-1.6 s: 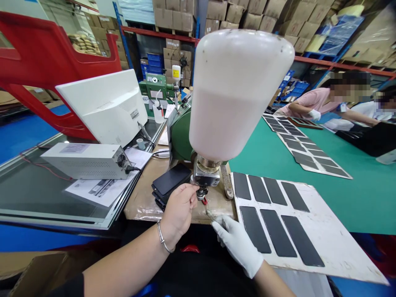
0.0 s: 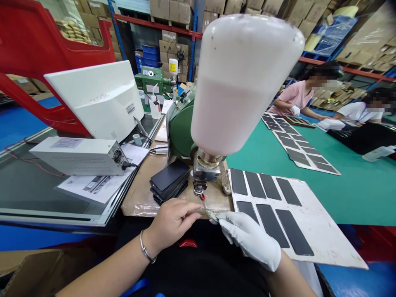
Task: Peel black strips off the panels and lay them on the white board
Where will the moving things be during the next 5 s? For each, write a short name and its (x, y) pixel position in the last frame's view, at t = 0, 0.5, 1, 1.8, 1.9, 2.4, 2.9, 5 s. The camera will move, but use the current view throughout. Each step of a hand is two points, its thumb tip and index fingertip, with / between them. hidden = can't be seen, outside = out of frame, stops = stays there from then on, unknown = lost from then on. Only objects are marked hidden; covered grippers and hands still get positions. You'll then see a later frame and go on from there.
small metal tool: (207, 213) (207, 189) (207, 186) stops
black rectangular panel: (170, 175) (170, 175) (173, 171) (190, 219) (204, 212) (209, 196) (163, 210) (136, 201)
left hand: (198, 214)/(202, 209) (180, 209)/(186, 206) (174, 180)/(168, 174) (173, 241)/(182, 208) (186, 226)/(185, 185) (190, 200)/(193, 198) (152, 209)/(154, 200) (123, 191)/(121, 200)
right hand: (220, 220)/(221, 233) (209, 191)/(210, 193) (207, 194)/(205, 193) (205, 215)/(192, 222) (221, 207)/(208, 218) (226, 191)/(225, 210) (191, 210)/(178, 210) (165, 199)/(158, 192)

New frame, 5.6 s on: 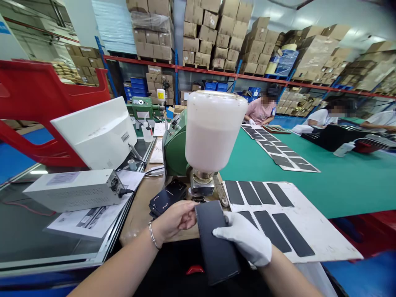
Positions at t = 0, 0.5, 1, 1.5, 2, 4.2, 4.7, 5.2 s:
black rectangular panel: (216, 241) (173, 239) (255, 205) (300, 189) (297, 195) stops
black rectangular panel: (167, 197) (167, 197) (167, 197) (184, 195) (177, 198) (155, 221) (218, 232) (165, 244)
black rectangular panel: hidden hidden hidden hidden hidden hidden (195, 238) (131, 268)
left hand: (199, 204)/(201, 219) (148, 209)/(168, 214) (173, 198)/(170, 195) (183, 193)/(175, 194) (176, 196)/(168, 193) (144, 233)/(144, 248) (219, 213)/(220, 215) (161, 214)/(166, 214)
right hand: (213, 233)/(208, 225) (173, 227)/(167, 216) (254, 206)/(246, 188) (298, 184)/(308, 180) (265, 179)/(269, 174) (173, 215)/(161, 223) unknown

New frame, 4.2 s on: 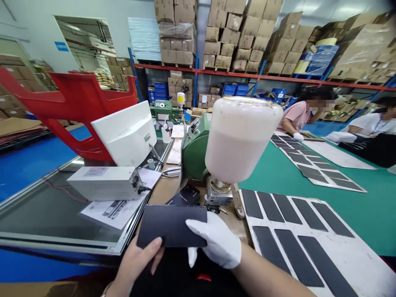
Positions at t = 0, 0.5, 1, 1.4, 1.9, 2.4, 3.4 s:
black rectangular panel: (173, 226) (237, 250) (182, 253) (217, 254) (249, 222) (171, 227) (249, 247)
black rectangular panel: hidden (210, 250) (148, 267) (180, 282) (198, 254) (191, 248) (178, 238)
left hand: (160, 234)/(159, 249) (237, 226)/(238, 228) (177, 218)/(181, 218) (208, 259)/(207, 262) (225, 211)/(220, 223) unknown

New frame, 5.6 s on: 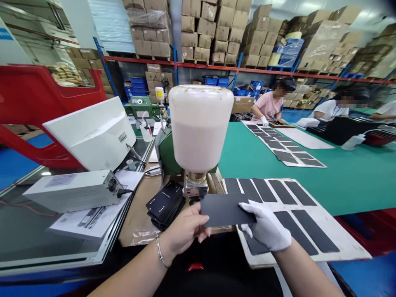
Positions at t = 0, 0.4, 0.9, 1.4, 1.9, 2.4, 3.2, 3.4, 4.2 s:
black rectangular panel: (228, 210) (157, 217) (190, 248) (189, 240) (180, 244) (221, 210) (163, 243) (199, 245) (148, 250)
left hand: (211, 219)/(215, 213) (139, 223)/(139, 228) (182, 228)/(185, 219) unknown
right hand: (241, 223)/(239, 209) (177, 208)/(172, 218) (216, 209)/(201, 217) (192, 205)/(182, 202) (187, 234)/(190, 226) (232, 206)/(229, 205) (179, 232)/(180, 223) (200, 243)/(200, 236) (149, 233)/(147, 222)

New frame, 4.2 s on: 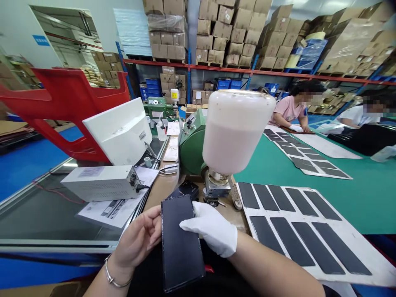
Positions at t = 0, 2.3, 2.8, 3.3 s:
black rectangular panel: (181, 242) (342, 232) hidden hidden
white board with black panels: (306, 230) hidden hidden (264, 133)
left hand: (148, 212)/(172, 210) (268, 206)/(265, 202) (229, 225)/(231, 220) (189, 197)/(186, 196)

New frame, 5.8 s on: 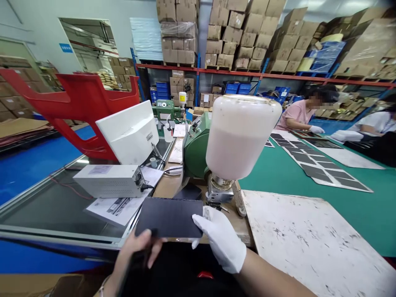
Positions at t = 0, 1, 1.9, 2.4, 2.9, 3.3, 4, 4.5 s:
black rectangular panel: (170, 218) (184, 246) (222, 216) (182, 235) (245, 244) (194, 241) (243, 214) (262, 203)
black rectangular panel: (136, 268) (147, 269) (139, 272) (135, 274) (184, 233) (129, 250) (197, 252) (202, 266)
left hand: (156, 225)/(155, 252) (179, 221)/(184, 209) unknown
right hand: (190, 214)/(187, 220) (189, 213)/(185, 220) (240, 219)/(236, 219) (204, 218)/(199, 214) (242, 225)/(234, 217) (195, 221)/(190, 214) unknown

